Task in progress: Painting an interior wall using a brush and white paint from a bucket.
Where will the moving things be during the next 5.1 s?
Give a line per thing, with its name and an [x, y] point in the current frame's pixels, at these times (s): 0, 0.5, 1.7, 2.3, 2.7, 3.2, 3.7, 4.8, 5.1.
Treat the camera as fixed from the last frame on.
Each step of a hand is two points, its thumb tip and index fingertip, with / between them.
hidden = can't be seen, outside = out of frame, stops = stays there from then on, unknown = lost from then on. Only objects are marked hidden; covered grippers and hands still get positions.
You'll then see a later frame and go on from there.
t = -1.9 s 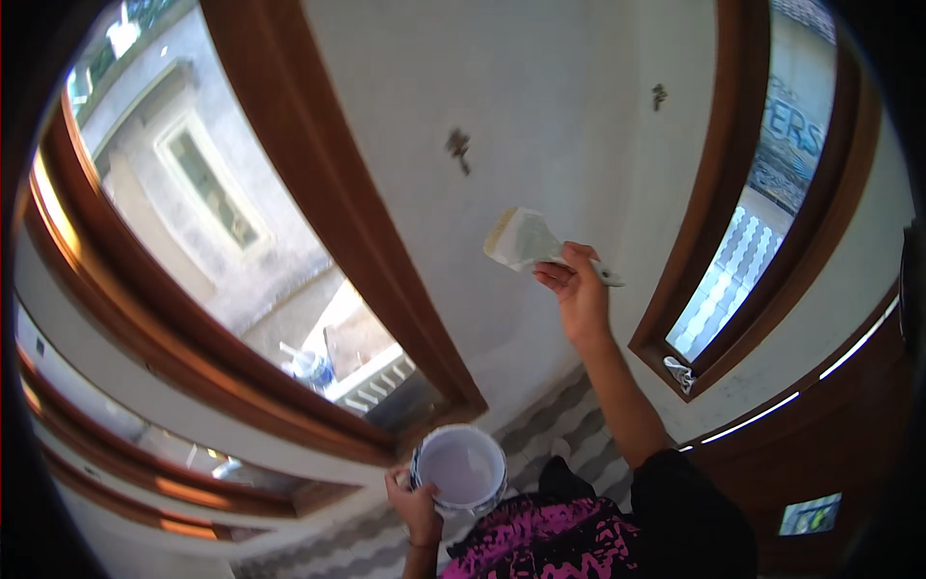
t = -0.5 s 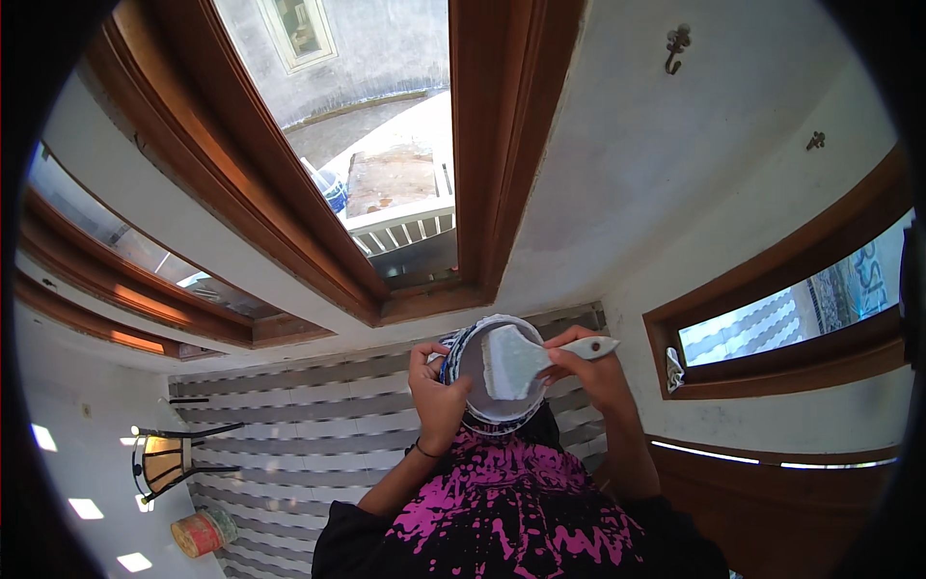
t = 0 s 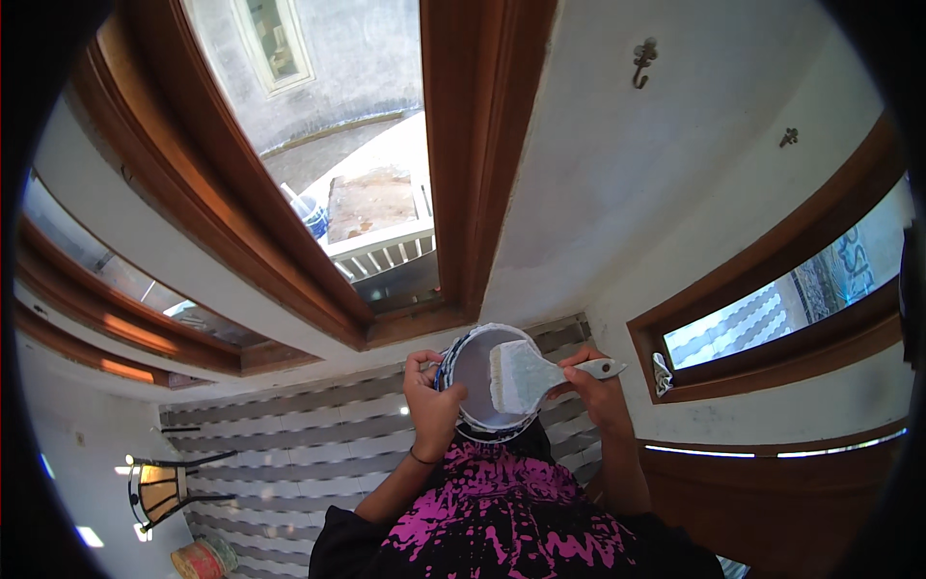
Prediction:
wide white paintbrush: [540, 375] [592, 334] [554, 278] [601, 225] [555, 293] [575, 255] [602, 232] [643, 196] [591, 245]
small paint bucket: [491, 381] [506, 359] [417, 368] [409, 368] [409, 367] [408, 366] [408, 366] [418, 368] [414, 374]
left hand: [461, 389]/[440, 359] [473, 366]/[451, 332] [387, 384]/[362, 352] [378, 384]/[351, 351] [380, 386]/[355, 353] [378, 381]/[353, 348] [378, 381]/[354, 346] [387, 383]/[362, 348] [384, 391]/[357, 358]
right hand: [567, 371]/[562, 370] [629, 338]/[624, 330] [561, 283]/[564, 282] [618, 248]/[616, 242] [563, 298]/[563, 297] [585, 260]/[586, 260] [612, 253]/[611, 247] [656, 222]/[655, 216] [601, 262]/[599, 259]

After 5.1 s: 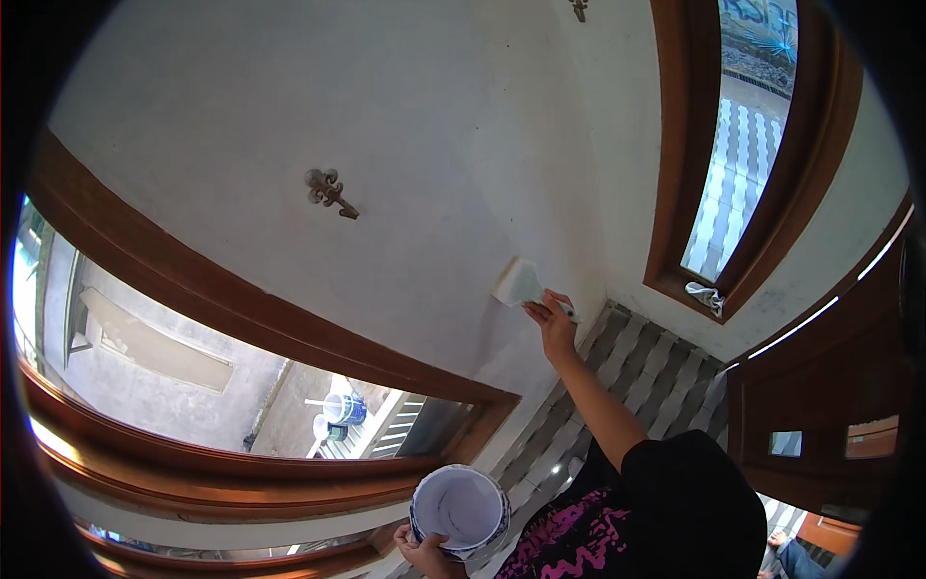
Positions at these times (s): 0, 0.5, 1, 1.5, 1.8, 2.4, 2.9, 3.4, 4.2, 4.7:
wide white paintbrush: [528, 288] [544, 283] [510, 228] [550, 316] [537, 298] [507, 241] [550, 317] [556, 304] [546, 292] [448, 97]
right hand: [548, 294]/[546, 292] [550, 281]/[554, 278] [539, 238]/[538, 234] [560, 312]/[561, 312] [539, 292]/[541, 290] [535, 249]/[533, 243] [561, 315]/[562, 315] [567, 301]/[567, 299] [547, 291]/[549, 286] [492, 103]/[492, 100]

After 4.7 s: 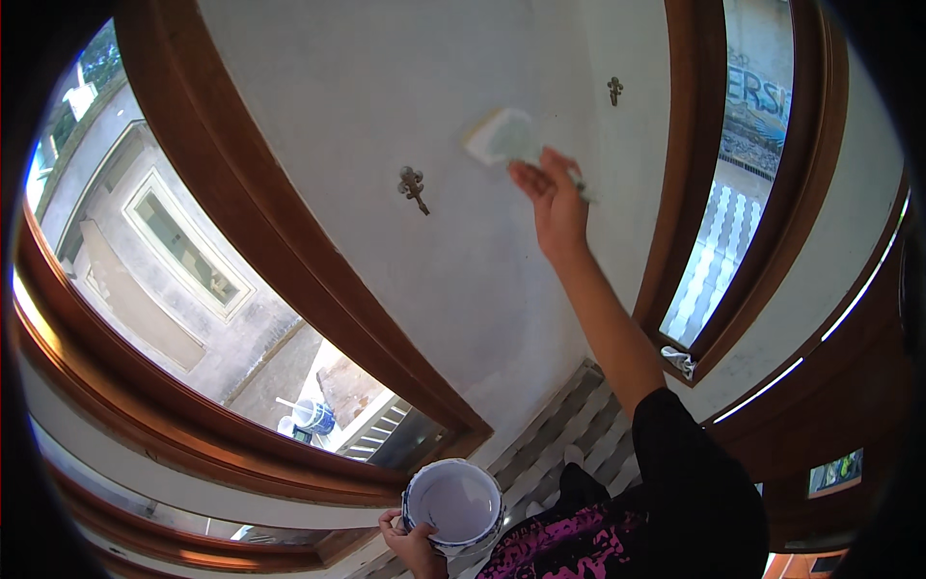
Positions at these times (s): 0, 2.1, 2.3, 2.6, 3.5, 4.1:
wide white paintbrush: [515, 145] [559, 302] [533, 252] [541, 128] [554, 298] [528, 151]
small paint bucket: [453, 505] [513, 468] [500, 473] [490, 472] [506, 486] [509, 497]
left hand: [431, 529]/[398, 512] [493, 492]/[462, 481] [476, 495]/[449, 483] [468, 494]/[442, 483] [482, 509]/[456, 497] [489, 521]/[460, 508]
right hand: [547, 158]/[545, 156] [563, 294]/[564, 295] [544, 239]/[544, 240] [566, 137]/[565, 139] [561, 295]/[565, 294] [553, 159]/[554, 161]

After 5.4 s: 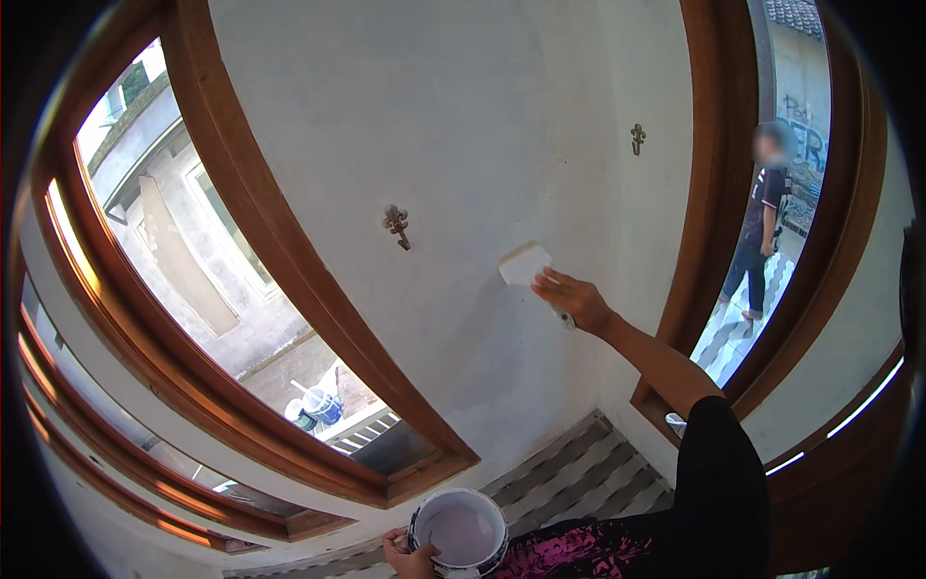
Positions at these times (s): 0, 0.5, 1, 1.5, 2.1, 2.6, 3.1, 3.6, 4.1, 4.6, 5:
wide white paintbrush: [534, 274] [538, 237] [554, 424] [488, 499] [485, 490] [540, 443] [566, 382] [550, 251] [551, 227] [558, 210] [546, 313]
small paint bucket: [459, 533] [455, 530] [477, 506] [488, 512] [489, 500] [505, 469] [508, 422] [499, 427] [452, 484] [452, 498] [451, 503]
left hand: [432, 548]/[408, 530] [429, 543]/[406, 524] [450, 519]/[428, 499] [462, 524]/[439, 506] [465, 512]/[441, 497] [478, 478]/[454, 459] [480, 427]/[456, 408] [470, 437]/[448, 418] [426, 497]/[399, 478] [425, 514]/[398, 493] [424, 518]/[397, 498]
right hand: [553, 298]/[539, 288] [557, 264]/[543, 250] [578, 386]/[569, 392] [488, 508]/[485, 506] [484, 498]/[478, 497] [562, 437]/[563, 432] [595, 375]/[596, 370] [568, 264]/[571, 262] [573, 238]/[577, 241] [577, 222]/[582, 228] [558, 320]/[563, 325]

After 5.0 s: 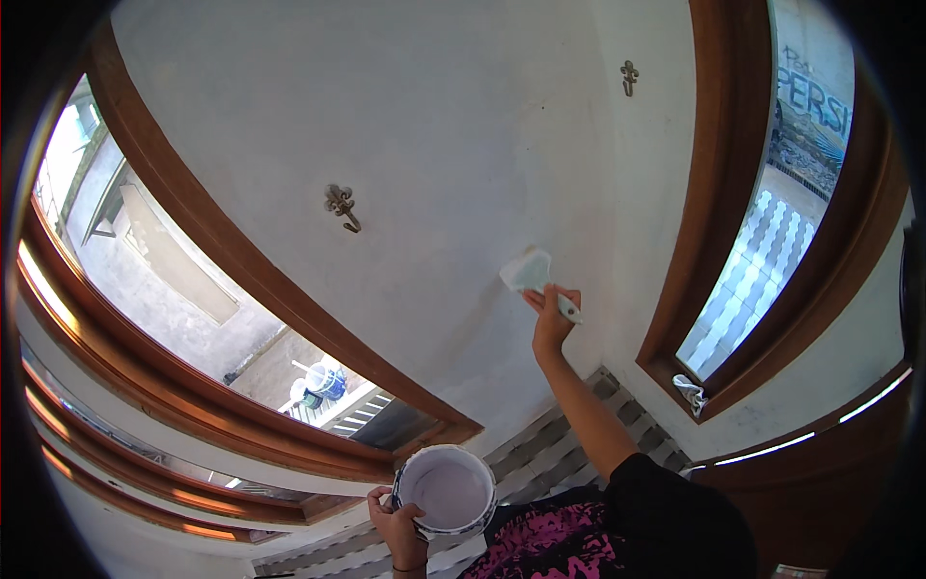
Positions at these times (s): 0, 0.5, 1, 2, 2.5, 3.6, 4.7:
wide white paintbrush: [535, 278] [512, 199] [535, 304] [530, 322] [531, 337] [529, 351] [541, 333]
small paint bucket: [444, 492] [446, 500] [434, 512] [416, 514] [411, 506] [399, 510] [402, 520]
left hand: [417, 510]/[389, 490] [418, 517]/[387, 496] [407, 531]/[379, 512] [391, 538]/[362, 518] [385, 528]/[356, 505] [372, 532]/[342, 507] [376, 540]/[356, 519]
right hand: [549, 286]/[555, 290] [526, 198]/[532, 199] [549, 310]/[554, 314] [544, 332]/[548, 337] [534, 335]/[539, 336] [532, 348]/[536, 352] [548, 329]/[552, 330]

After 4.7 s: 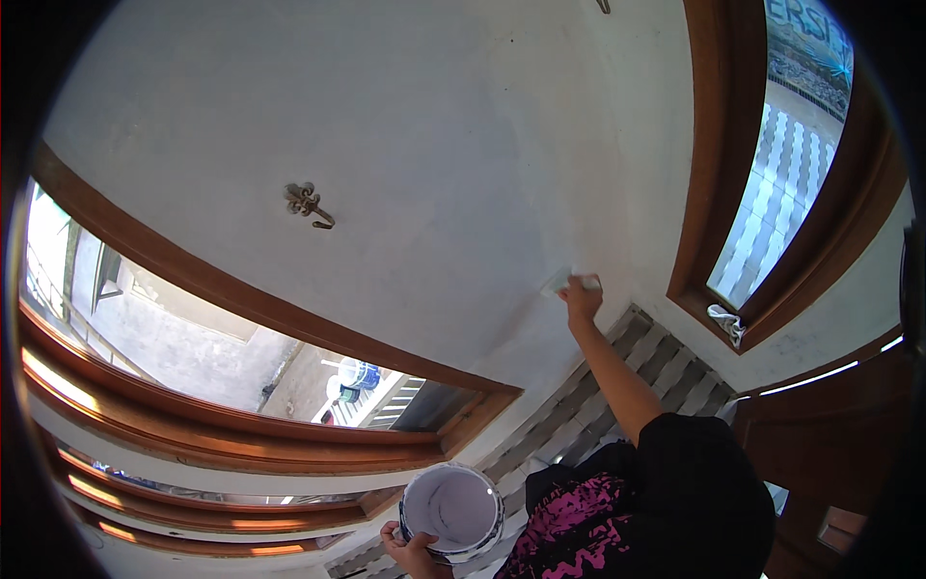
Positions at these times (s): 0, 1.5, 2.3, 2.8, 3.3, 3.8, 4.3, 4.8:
wide white paintbrush: [564, 282] [617, 294] [528, 440] [543, 428] [565, 381] [572, 342] [591, 261] [626, 179]
small paint bucket: [451, 511] [514, 439] [543, 455] [537, 444] [538, 417] [534, 374] [543, 324] [579, 265]
left hand: [428, 537]/[405, 518] [482, 456]/[454, 434] [514, 466]/[484, 450] [505, 460]/[474, 443] [495, 432]/[463, 400] [486, 384]/[461, 338] [487, 327]/[466, 278] [522, 269]/[494, 231]
right hand: [571, 277]/[576, 278] [641, 290]/[635, 284] [521, 448]/[525, 440] [551, 417]/[549, 417] [593, 364]/[589, 353] [609, 339]/[607, 327] [630, 250]/[629, 236] [663, 162]/[652, 153]

